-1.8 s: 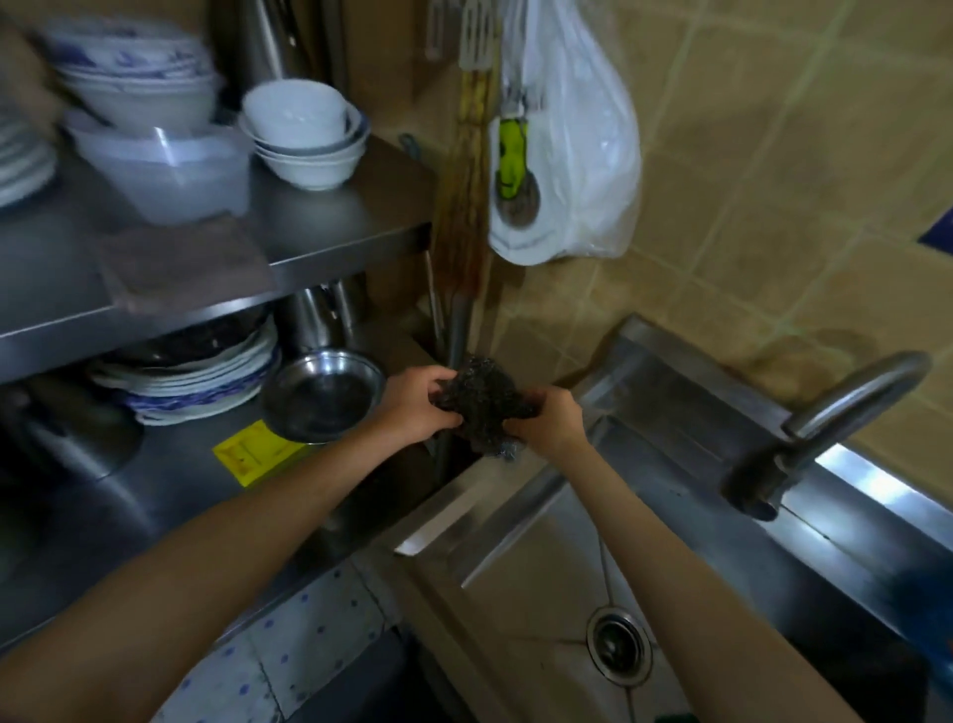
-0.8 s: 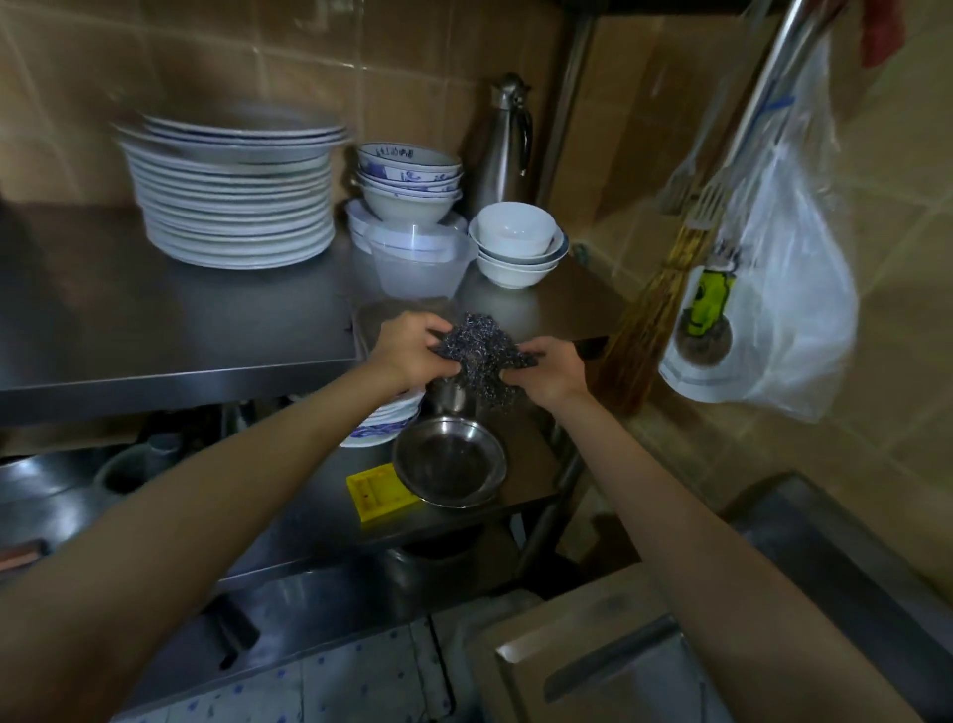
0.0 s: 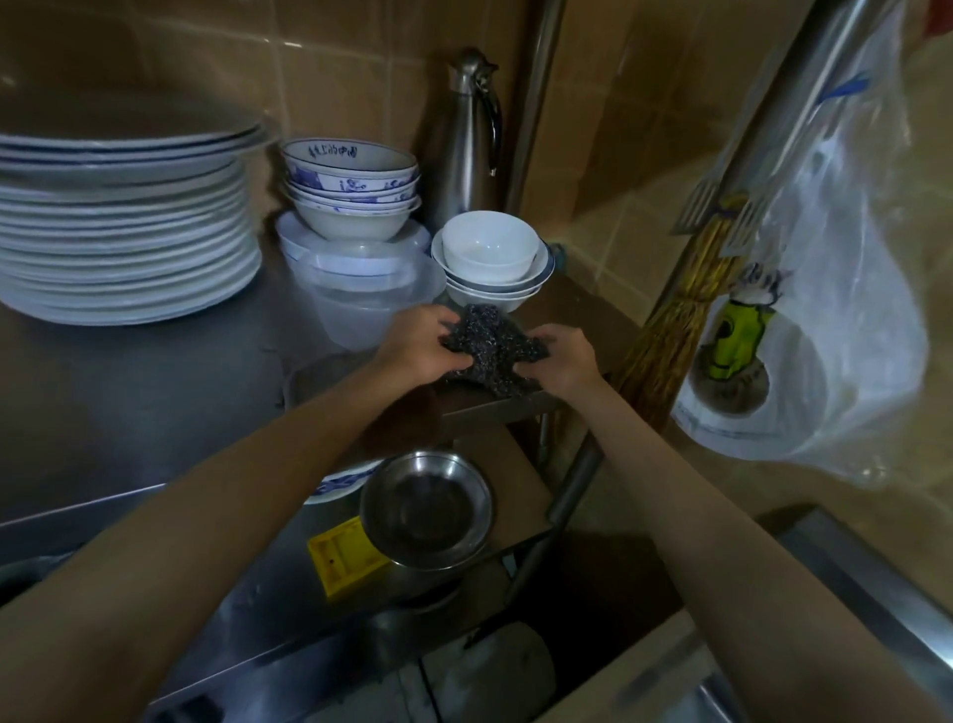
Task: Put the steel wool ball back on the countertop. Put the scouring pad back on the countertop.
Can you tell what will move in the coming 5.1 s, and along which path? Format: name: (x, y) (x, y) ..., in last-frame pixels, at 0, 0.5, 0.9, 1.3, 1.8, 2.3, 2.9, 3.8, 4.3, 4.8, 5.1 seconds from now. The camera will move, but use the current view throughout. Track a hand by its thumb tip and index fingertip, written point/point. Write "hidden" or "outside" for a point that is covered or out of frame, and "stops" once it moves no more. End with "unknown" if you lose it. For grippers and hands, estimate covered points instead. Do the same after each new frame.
steel wool ball: (490, 349) (506, 353) (505, 353) (518, 357) (509, 350) stops
left hand: (472, 363)/(457, 319) (488, 370)/(474, 328) (488, 365)/(480, 318) (502, 393)/(503, 340) (590, 527)/(602, 467) outside outside outside outside outside outside
right hand: (510, 369)/(522, 342) (530, 367)/(544, 339) (535, 368)/(556, 330) (565, 415)/(592, 366) (641, 592)/(678, 540) outside outside outside outside outside outside

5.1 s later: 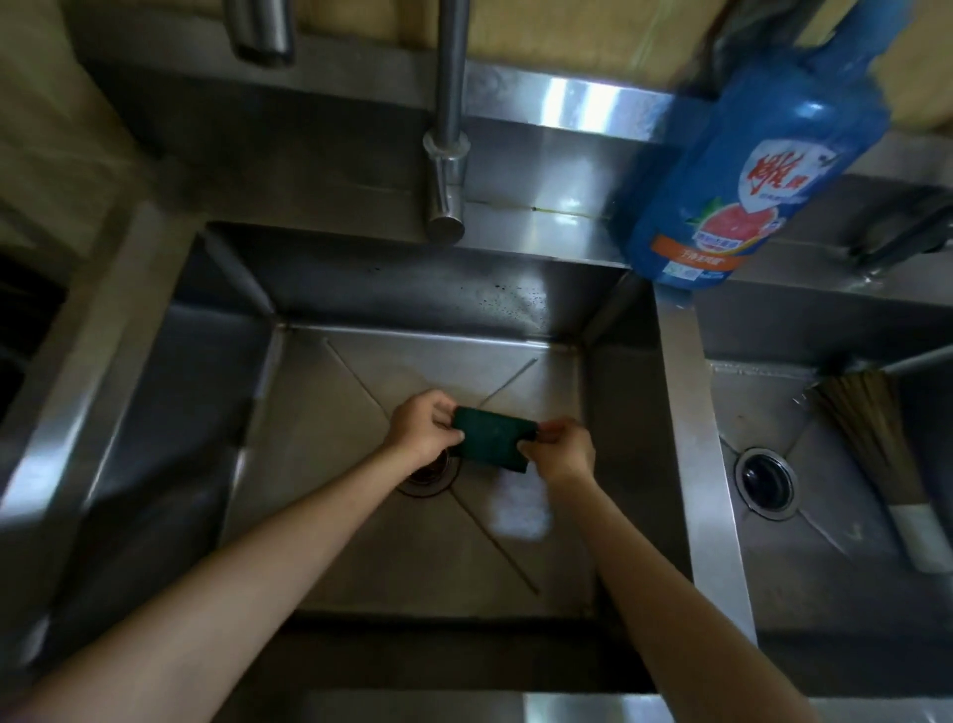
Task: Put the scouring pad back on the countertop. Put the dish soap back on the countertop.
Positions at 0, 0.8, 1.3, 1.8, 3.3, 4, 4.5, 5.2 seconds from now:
green scouring pad: (493, 438) (294, 391) outside hidden hidden hidden hidden hidden
left hand: (460, 436)/(455, 416) (243, 416)/(209, 388) outside unknown
right hand: (520, 445)/(537, 431) (342, 372)/(350, 347) outside unknown

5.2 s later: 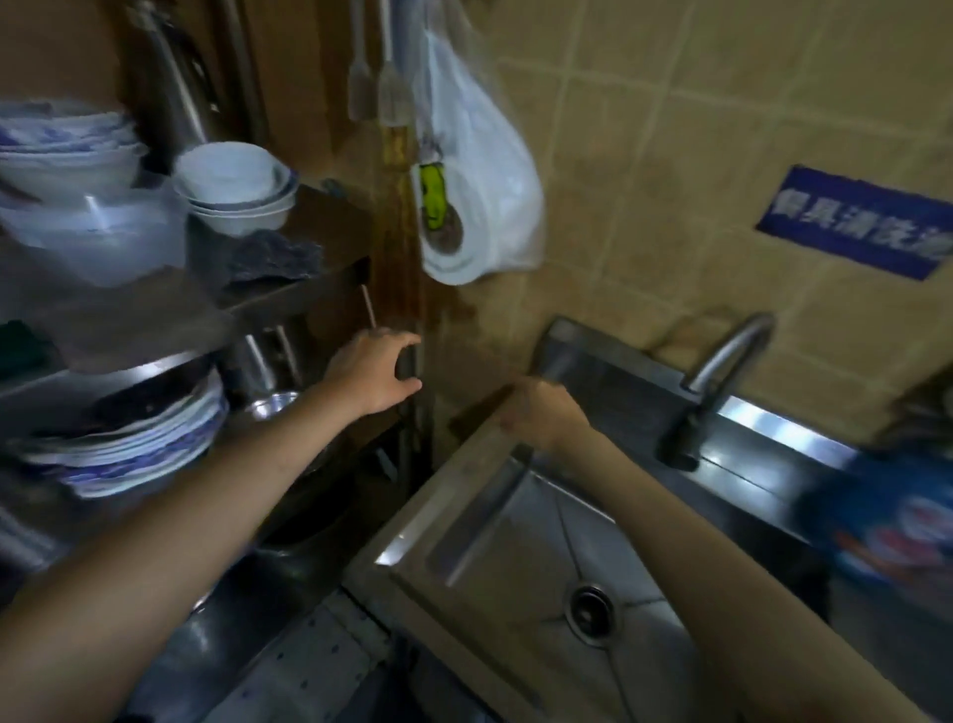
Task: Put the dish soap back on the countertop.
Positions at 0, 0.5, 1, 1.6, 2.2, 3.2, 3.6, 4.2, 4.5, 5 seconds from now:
blue dish soap pump bottle: (886, 519) (886, 519) (886, 519) outside outside outside outside outside outside outside
left hand: (423, 380)/(420, 334) (619, 476)/(617, 436) (732, 502)/(738, 470) (899, 542)/(904, 479) (910, 534)/(898, 454) (894, 533)/(892, 457) (893, 527)/(889, 467) (895, 539)/(893, 465) (889, 547)/(886, 469) (887, 541)/(884, 471)
right hand: (494, 416)/(506, 395) (696, 512)/(709, 476) (821, 555)/(845, 531) (942, 551)/outside (922, 540)/outside (916, 543)/outside (916, 546)/outside (908, 555)/outside (886, 557)/(919, 518) (885, 553)/(916, 518)

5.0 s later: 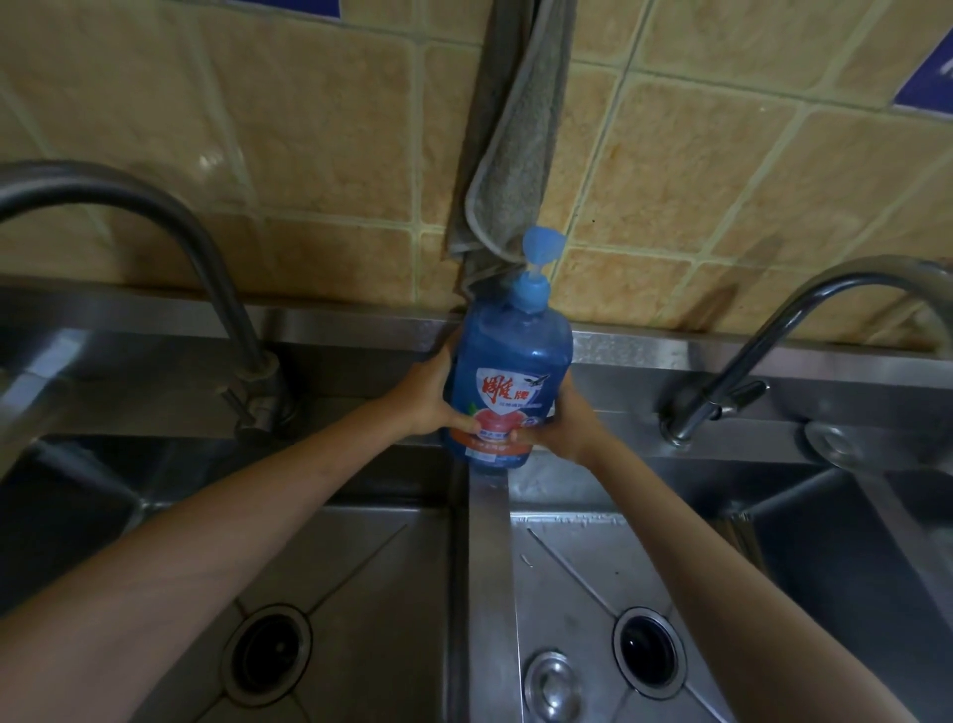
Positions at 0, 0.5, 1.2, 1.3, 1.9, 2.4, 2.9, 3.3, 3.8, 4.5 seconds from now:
blue dish soap pump bottle: (508, 382) (493, 366) (348, 330) (313, 343) outside hidden hidden hidden hidden hidden
left hand: (486, 426)/(474, 332) (472, 422)/(467, 326) (334, 404)/(331, 268) (303, 415)/(295, 281) outside unknown
right hand: (500, 431)/(527, 365) (498, 417)/(527, 347) (353, 397)/(421, 283) (324, 414)/(395, 283) (36, 628)/(129, 385) unknown

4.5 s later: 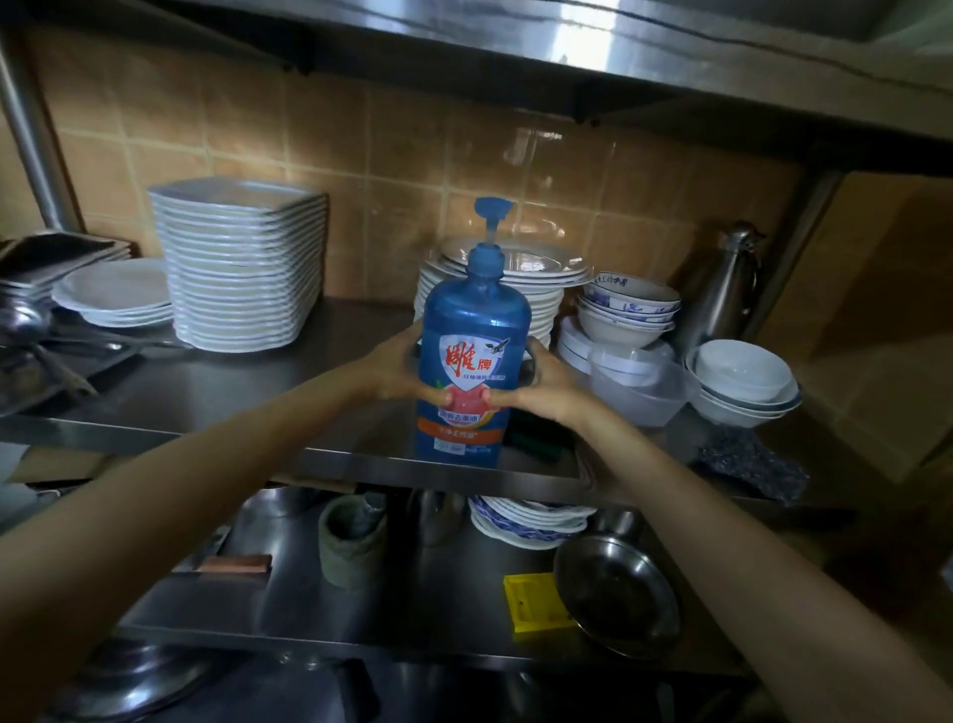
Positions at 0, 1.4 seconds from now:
blue dish soap pump bottle: (472, 367) (451, 353)
left hand: (462, 406)/(456, 330) (436, 373)/(424, 307)
right hand: (479, 398)/(503, 340) (460, 380)/(480, 334)

